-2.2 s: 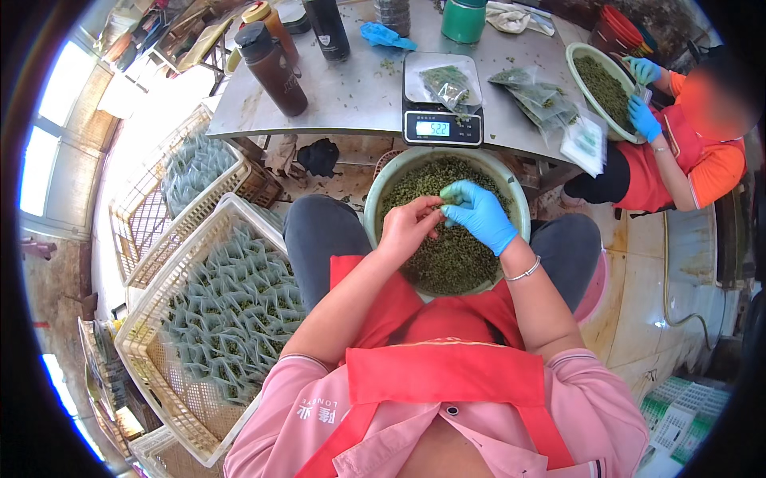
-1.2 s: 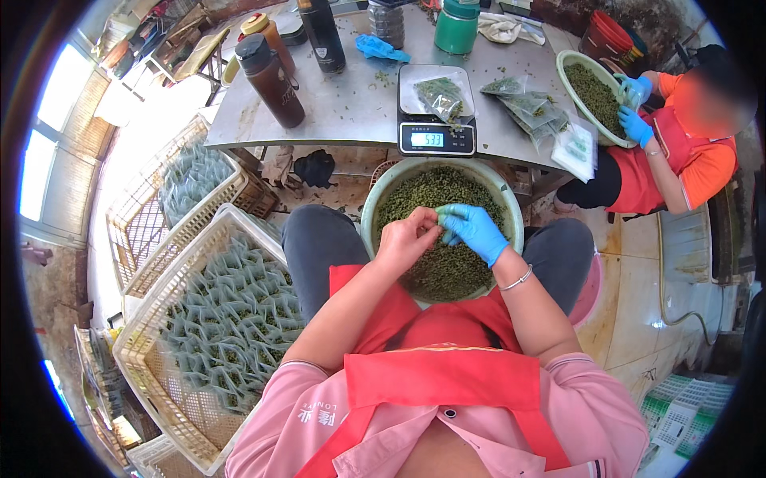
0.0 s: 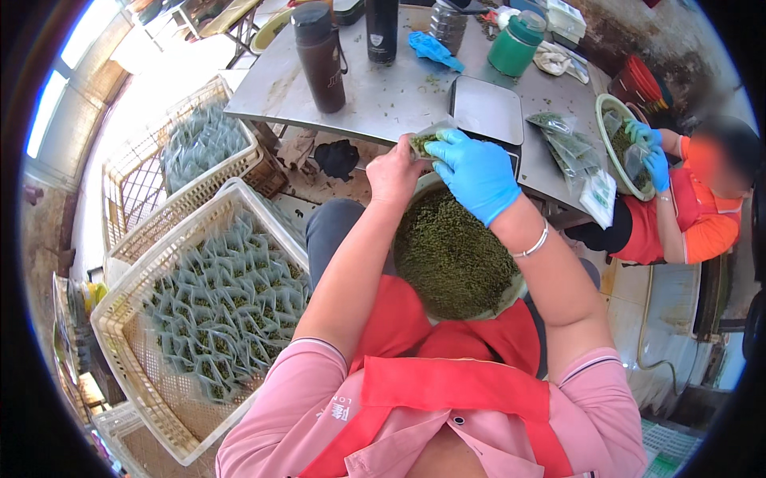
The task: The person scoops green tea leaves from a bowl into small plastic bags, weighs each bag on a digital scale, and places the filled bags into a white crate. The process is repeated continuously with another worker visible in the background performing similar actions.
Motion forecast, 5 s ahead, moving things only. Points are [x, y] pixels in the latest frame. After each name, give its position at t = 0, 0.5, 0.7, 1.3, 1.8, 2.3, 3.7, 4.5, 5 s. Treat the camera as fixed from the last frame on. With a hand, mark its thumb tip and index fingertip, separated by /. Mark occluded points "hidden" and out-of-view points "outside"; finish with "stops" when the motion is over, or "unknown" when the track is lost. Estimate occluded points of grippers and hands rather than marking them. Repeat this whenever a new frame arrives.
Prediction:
small clear bag of green leaves: [429, 142] [441, 145] [439, 149] [415, 143] [161, 324] [212, 378] hidden hidden hidden
small clear bag of green leaves: [551, 123] [551, 123] [551, 123] [553, 108] [500, 126] [498, 124] [418, 145] [407, 154] [371, 165]
small clear bag of green leaves: hidden hidden hidden hidden hidden hidden [575, 150] [575, 150] [556, 129]
left hand: [422, 161]/[410, 138] [421, 167]/[419, 139] [425, 174]/[422, 140] [428, 157]/[404, 140] [171, 313]/[159, 303] [207, 369]/[188, 361] [410, 169]/[396, 141] [416, 168]/[394, 141] [365, 169]/[364, 156]
right hand: [445, 164]/[431, 151] [436, 169]/[428, 161] [430, 166]/[424, 158] [558, 115]/[557, 103] [521, 148]/[527, 122] [487, 211]/[482, 194] [438, 167]/[435, 160] [510, 171]/[515, 143] [555, 124]/[558, 108]

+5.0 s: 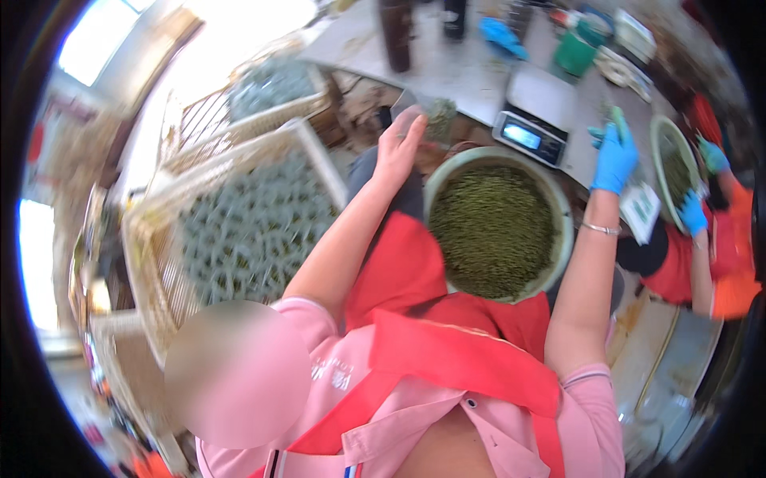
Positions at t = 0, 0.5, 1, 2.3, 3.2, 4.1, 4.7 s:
small clear bag of green leaves: [429, 117] [157, 298] [210, 303] hidden hidden hidden hidden
small clear bag of green leaves: [608, 127] [542, 106] stops
left hand: [423, 119]/[425, 111] [164, 294]/[160, 299] [219, 302]/[216, 303] [484, 220]/[488, 200] [485, 218]/[488, 216] [501, 217]/[503, 198] [493, 226]/[497, 216]
right hand: [609, 124]/[614, 110] [557, 155]/[557, 139] [507, 225]/[512, 211] [535, 184]/[538, 178] [550, 178]/[556, 163] [535, 198]/[532, 194] [541, 180]/[545, 163]

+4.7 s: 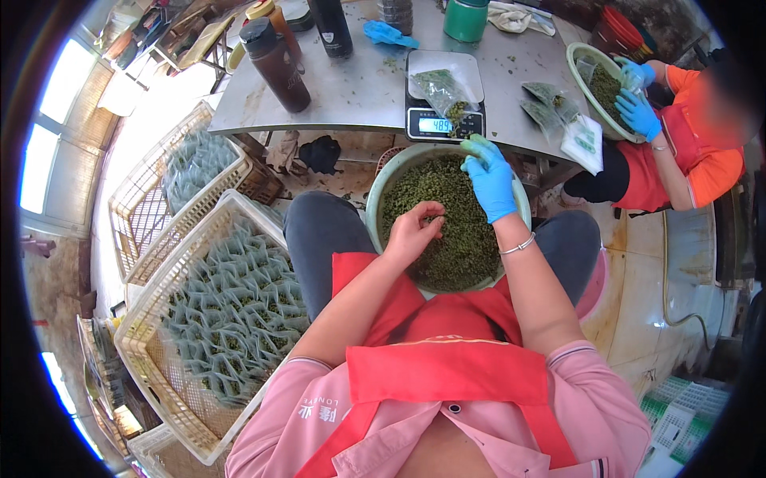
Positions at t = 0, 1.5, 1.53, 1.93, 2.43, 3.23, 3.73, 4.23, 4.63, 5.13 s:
small clear bag of green leaves: [440, 91] [440, 91] [440, 91] [440, 91] [440, 91] [401, 128] [398, 129] [376, 130] [284, 161] [216, 410]
small clear bag of green leaves: [546, 94] [546, 94] [546, 94] [546, 94] [546, 94] [546, 94] [546, 94] [540, 97] [449, 83] [451, 85]
left hand: [440, 222]/[440, 211] [374, 136]/[373, 129] [365, 135]/[364, 129] [365, 141]/[363, 135] [373, 144]/[371, 138] [398, 144]/[381, 119] [394, 144]/[381, 120] [388, 135]/[366, 127] [276, 177]/[276, 168] [219, 404]/[219, 407]
right hand: [467, 160]/[465, 142] [470, 152]/[471, 136] [467, 151]/[467, 132] [452, 129]/[455, 119] [465, 147]/[468, 135] [406, 141]/[399, 130] [413, 154]/[400, 140] [556, 96]/[550, 85] [480, 97]/[463, 81] [455, 179]/[448, 169]

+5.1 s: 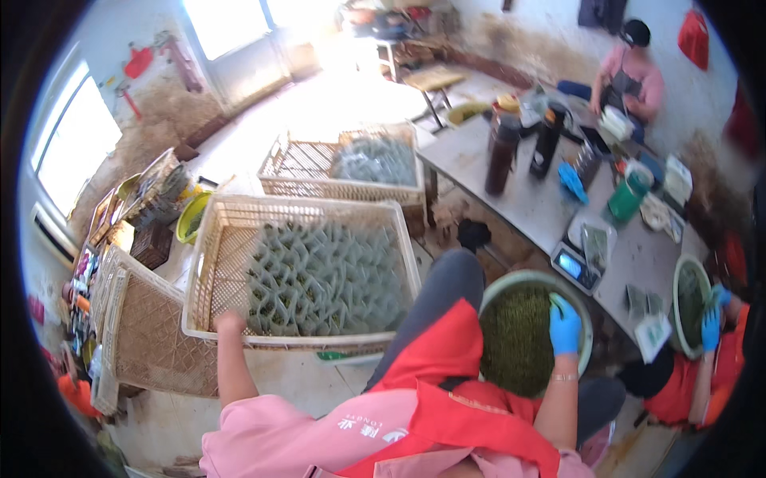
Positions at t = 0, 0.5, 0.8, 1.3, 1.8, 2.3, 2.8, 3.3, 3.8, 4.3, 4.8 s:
left hand: [238, 318]/[233, 320] [247, 317]/[242, 313] [283, 287]/[271, 266] [499, 303]/[505, 293] [527, 312]/[532, 306] [537, 316]/[548, 299] [531, 324]/[526, 327] [533, 320]/[531, 324] [533, 318]/[531, 322] [526, 336]/[524, 337] [531, 326]/[528, 330]
right hand: [556, 309]/[555, 300] [521, 341]/[528, 337] [547, 322]/[552, 314] [580, 285]/[580, 283] [582, 275]/[584, 275] [545, 321]/[550, 316] [542, 327]/[544, 321] [597, 283]/[596, 274] [542, 327]/[541, 319] [536, 338]/[536, 335] [592, 298]/[593, 289]

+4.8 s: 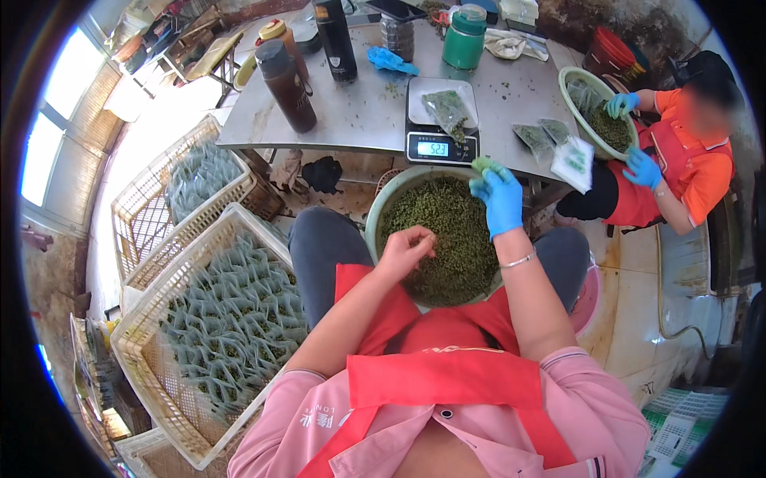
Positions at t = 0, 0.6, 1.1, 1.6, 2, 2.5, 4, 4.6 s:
small clear bag of green leaves: [446, 111] [446, 111] [446, 111] [446, 111] [446, 111] [446, 111] [390, 146] [380, 145]
left hand: [433, 236]/[434, 239] [430, 230]/[433, 231] [436, 247]/[438, 246] [451, 268]/[456, 257] [449, 273]/[455, 263] [447, 274]/[453, 263] [385, 167]/[377, 141] [388, 158]/[369, 140]
right hand: [481, 168]/[477, 157] [455, 214]/[452, 210] [450, 217]/[451, 215] [481, 146]/[483, 145] [462, 139]/[473, 123] [462, 170]/[468, 166] [399, 168]/[389, 160] [461, 174]/[456, 147]

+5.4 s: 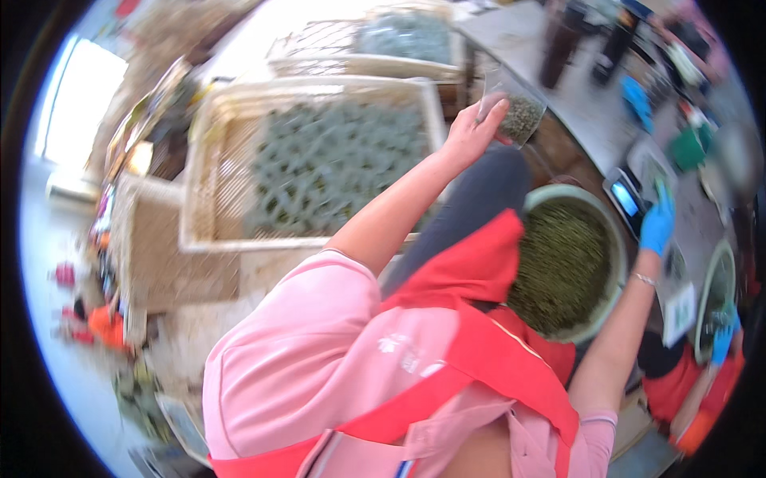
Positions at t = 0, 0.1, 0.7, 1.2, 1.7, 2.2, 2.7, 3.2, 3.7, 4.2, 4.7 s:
small clear bag of green leaves: [512, 110] [426, 91] [257, 210] hidden hidden hidden hidden hidden hidden hidden hidden
left hand: [499, 106]/[501, 100] [406, 96]/[406, 87] [260, 194]/[258, 198] [349, 155]/[346, 132] [577, 259]/[585, 247] [572, 236]/[574, 233] [573, 233]/[571, 239] [572, 242]/[572, 239] [572, 224]/[567, 225] [575, 233]/[569, 235] [561, 148]/[553, 150]
right hand: [667, 204]/[667, 182] [662, 202]/[666, 182] [601, 252]/[603, 237] [559, 262]/[566, 254] [592, 261]/[592, 250] [595, 263]/[596, 255] [632, 231]/[634, 219] [575, 260]/[578, 248] [594, 269]/[594, 261] [585, 242]/[584, 233] [590, 268]/[594, 259]

